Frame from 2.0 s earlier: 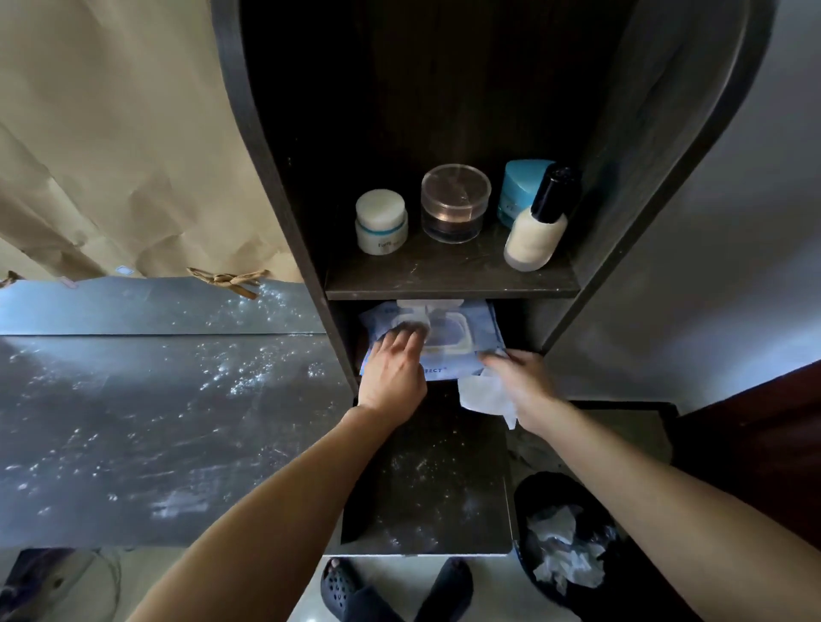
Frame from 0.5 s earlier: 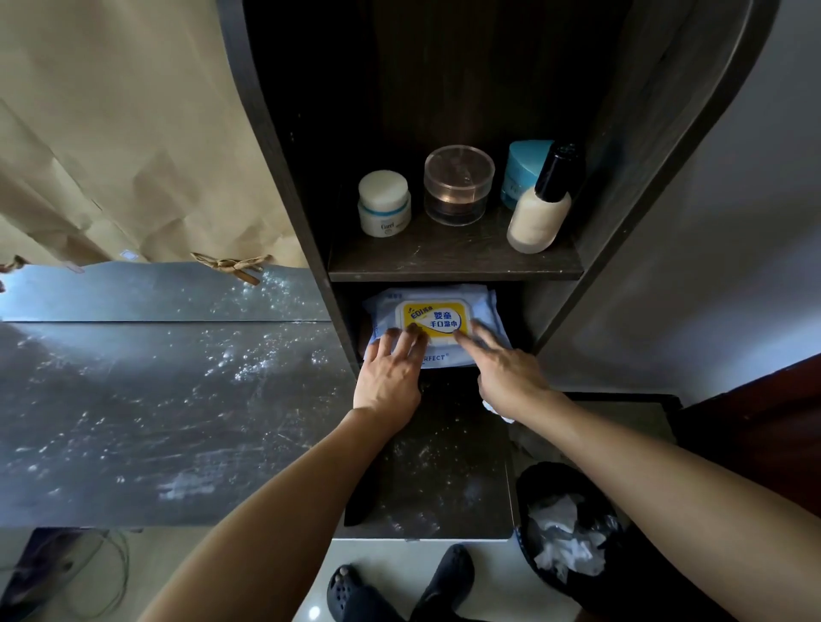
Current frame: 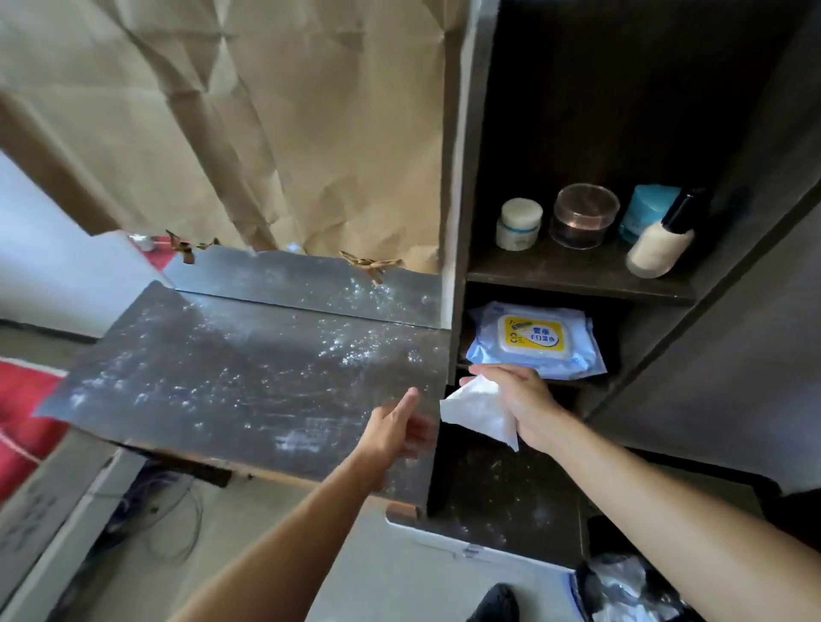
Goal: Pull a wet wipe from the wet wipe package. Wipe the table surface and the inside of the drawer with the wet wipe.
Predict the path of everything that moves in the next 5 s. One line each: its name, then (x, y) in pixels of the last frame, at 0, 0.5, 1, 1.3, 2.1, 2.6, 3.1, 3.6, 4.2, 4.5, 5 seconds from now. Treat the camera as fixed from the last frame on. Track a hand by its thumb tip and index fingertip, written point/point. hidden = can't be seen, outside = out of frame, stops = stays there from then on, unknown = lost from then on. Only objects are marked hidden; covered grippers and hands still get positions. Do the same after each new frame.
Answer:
white wet wipe: (478, 409) (260, 528) (220, 503) (164, 445) (33, 392) (62, 347) (81, 319) (67, 336) (79, 347) (69, 314) (79, 314)
left hand: (419, 393)/(432, 432) (202, 497)/(198, 513) (151, 508)/(166, 526) (98, 437)/(124, 448) outside (18, 333)/(28, 334) (23, 319)/(35, 324) (41, 332)/(46, 343) (72, 347)/(79, 352) (58, 318)/(54, 316) (70, 320)/(65, 330)
right hand: (473, 369)/(468, 372) (272, 549)/(268, 534) (225, 470)/(230, 466) (168, 415)/(166, 416) (47, 357)/(68, 357) (95, 337)/(101, 339) (128, 298)/(119, 307) (74, 321)/(88, 320) (81, 338)/(86, 344) (77, 311)/(91, 300) (82, 304)/(82, 303)

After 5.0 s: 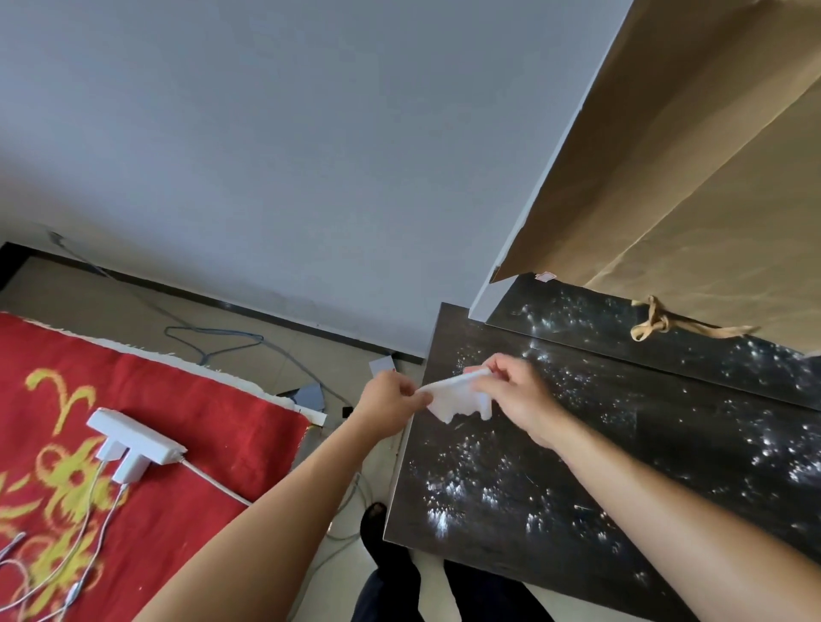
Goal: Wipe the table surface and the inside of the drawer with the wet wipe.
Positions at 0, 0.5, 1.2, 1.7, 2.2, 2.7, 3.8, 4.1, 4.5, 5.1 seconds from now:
white wet wipe: (458, 395) (434, 308) (430, 314) (448, 347) (460, 346) (476, 360) (529, 345) (506, 413) (500, 440) (427, 419)
left hand: (427, 394)/(416, 408) (394, 460)/(396, 462) (393, 476)/(400, 479) (391, 480)/(401, 478) (390, 474)/(398, 483) (389, 479)/(401, 484) (392, 464)/(404, 466) (392, 465)/(404, 467) (406, 420)/(410, 442) (447, 347)/(430, 367)
right hand: (473, 385)/(485, 390) (439, 325)/(435, 314) (447, 321)/(437, 299) (459, 341)/(452, 339) (476, 346)/(462, 338) (494, 371)/(478, 359) (549, 363)/(533, 342) (528, 413)/(513, 410) (519, 440)/(496, 431) (454, 439)/(427, 423)

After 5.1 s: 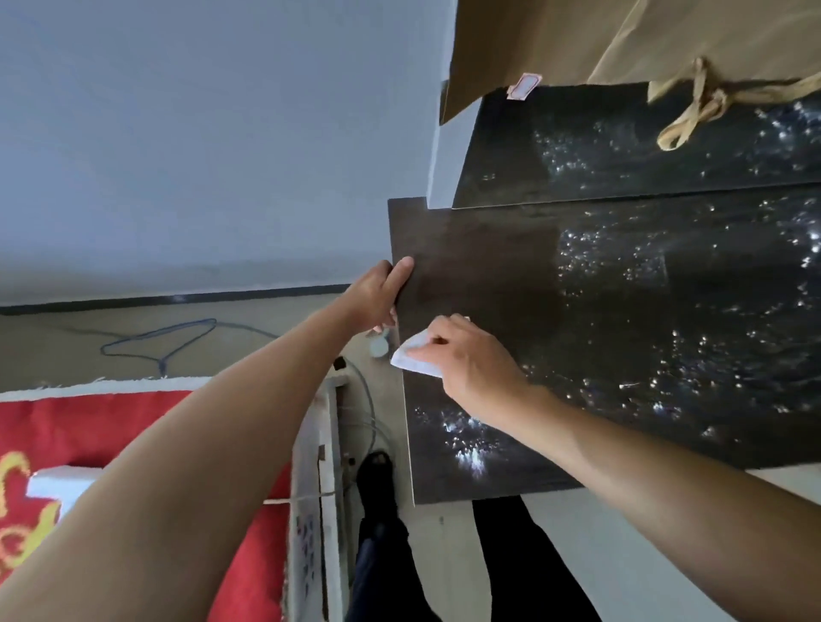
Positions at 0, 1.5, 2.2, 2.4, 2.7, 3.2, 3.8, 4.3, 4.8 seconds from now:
white wet wipe: (414, 355) (507, 465) (531, 375) (510, 358) (634, 548) (581, 220) (568, 238) (634, 237) (608, 240)
left hand: (411, 256)/(399, 289) (391, 261)/(399, 283) (396, 281)/(397, 297) (396, 280)/(396, 301) (398, 285)/(387, 297) (446, 363)/(420, 330) (444, 363)/(419, 332) (445, 364)/(420, 333) (450, 358)/(421, 332)
right hand: (455, 368)/(416, 360) (540, 476)/(505, 481) (559, 374)/(533, 369) (538, 370)/(516, 353) (630, 539)/(630, 525) (612, 233)/(588, 208) (597, 238)/(574, 232) (657, 226)/(631, 219) (638, 231)/(622, 230)

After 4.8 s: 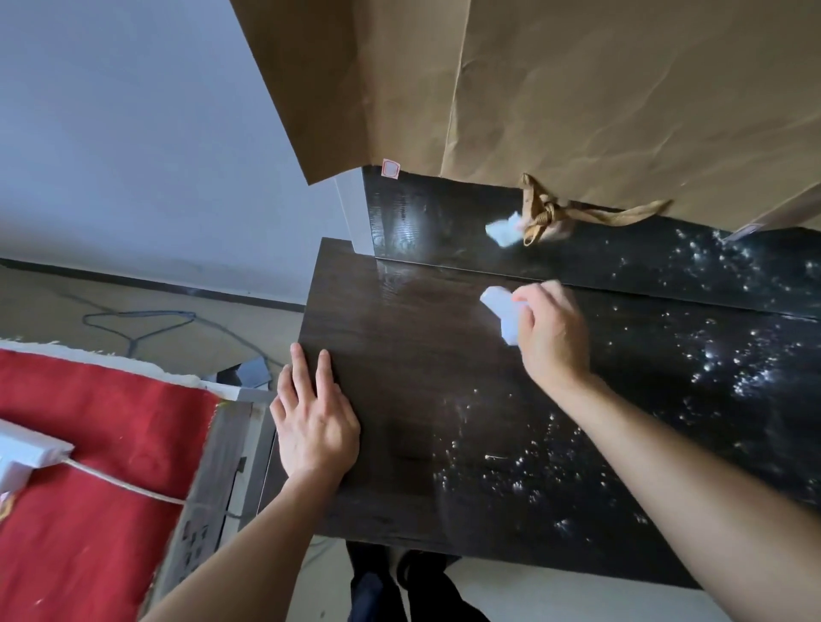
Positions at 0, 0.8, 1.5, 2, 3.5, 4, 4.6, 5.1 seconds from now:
white wet wipe: (503, 312) (580, 299) (491, 372) (478, 329) (550, 320) (493, 295) (482, 371) (433, 547)
left hand: (335, 389)/(321, 360) (334, 392)/(322, 362) (335, 393)/(323, 364) (337, 398)/(332, 360) (391, 347)/(382, 307) (299, 453)/(276, 426) (297, 463)/(271, 435) (302, 465)/(273, 435)
right hand: (527, 309)/(518, 305) (597, 326)/(572, 294) (511, 383)/(484, 377) (502, 355)/(471, 332) (571, 343)/(545, 317) (502, 303)/(482, 291) (488, 369)/(469, 357) (452, 543)/(426, 546)

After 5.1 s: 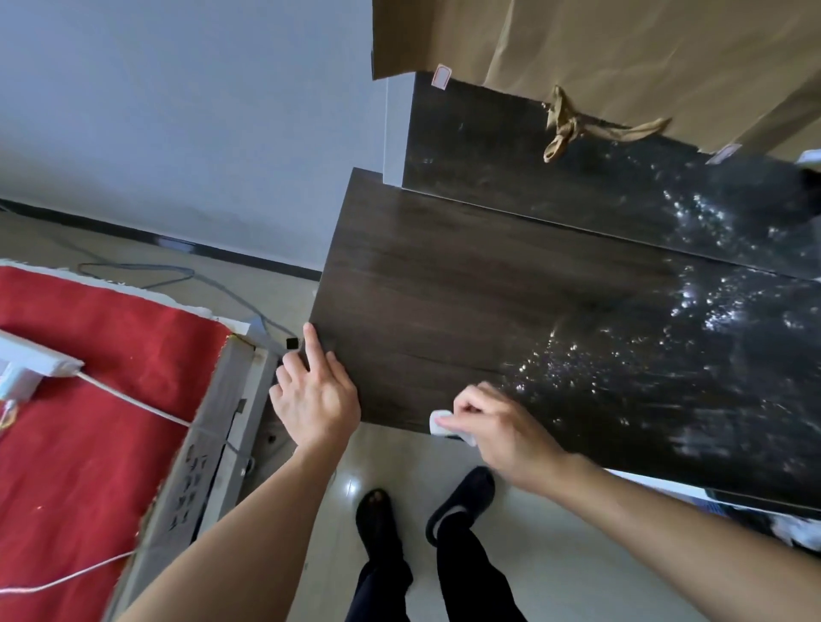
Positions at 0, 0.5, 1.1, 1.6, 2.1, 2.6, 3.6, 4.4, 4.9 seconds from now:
white wet wipe: (448, 426) (439, 471) (499, 410) (497, 433) (594, 299) (558, 319) (574, 427) (622, 344) (650, 471)
left hand: (329, 358)/(304, 331) (324, 360)/(305, 333) (399, 358)/(385, 336) (396, 357)/(383, 336) (397, 358)/(386, 335) (398, 357)/(386, 335) (477, 373)/(463, 353) (506, 385)/(490, 366) (514, 391)/(496, 370)
right hand: (465, 423)/(441, 424) (469, 462)/(433, 477) (529, 414)/(494, 415) (520, 436)/(498, 442) (616, 315)/(602, 300) (577, 335)/(563, 327) (582, 431)/(580, 433) (625, 349)/(614, 344) (648, 468)/(644, 473)

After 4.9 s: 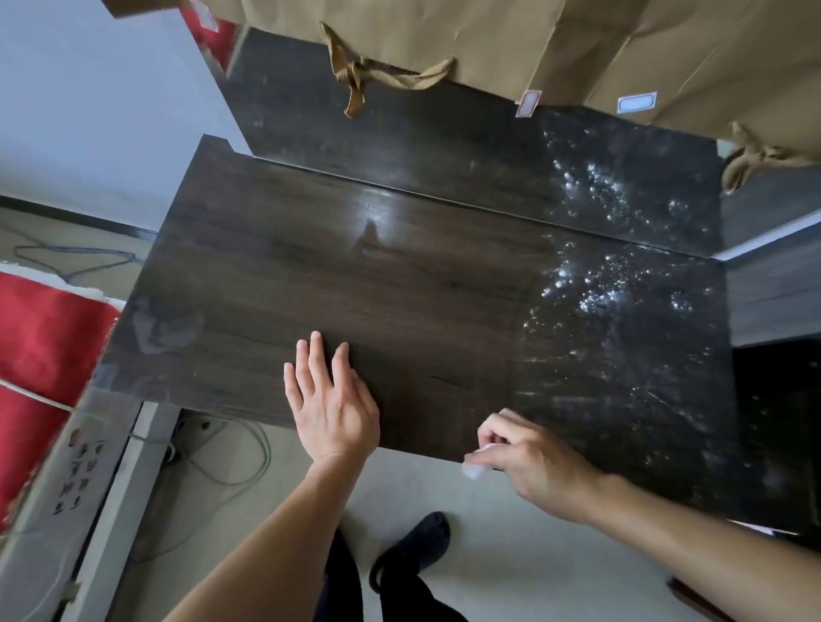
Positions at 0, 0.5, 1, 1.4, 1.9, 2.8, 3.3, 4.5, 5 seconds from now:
white wet wipe: (478, 462) (465, 513) (443, 353) (536, 381) (539, 226) (662, 258) (580, 272) (513, 260) (533, 321)
left hand: (347, 374)/(338, 352) (346, 375)/(337, 351) (345, 374)/(338, 350) (387, 382)/(386, 352) (408, 364)/(403, 334) (413, 361)/(403, 330) (423, 390)/(408, 358) stops
right hand: (476, 458)/(473, 463) (478, 505)/(457, 511) (473, 370)/(442, 353) (565, 391)/(543, 387) (545, 268)/(535, 226) (664, 271)/(672, 256) (603, 285)/(579, 279) (545, 278)/(509, 260) (544, 305)/(535, 302)

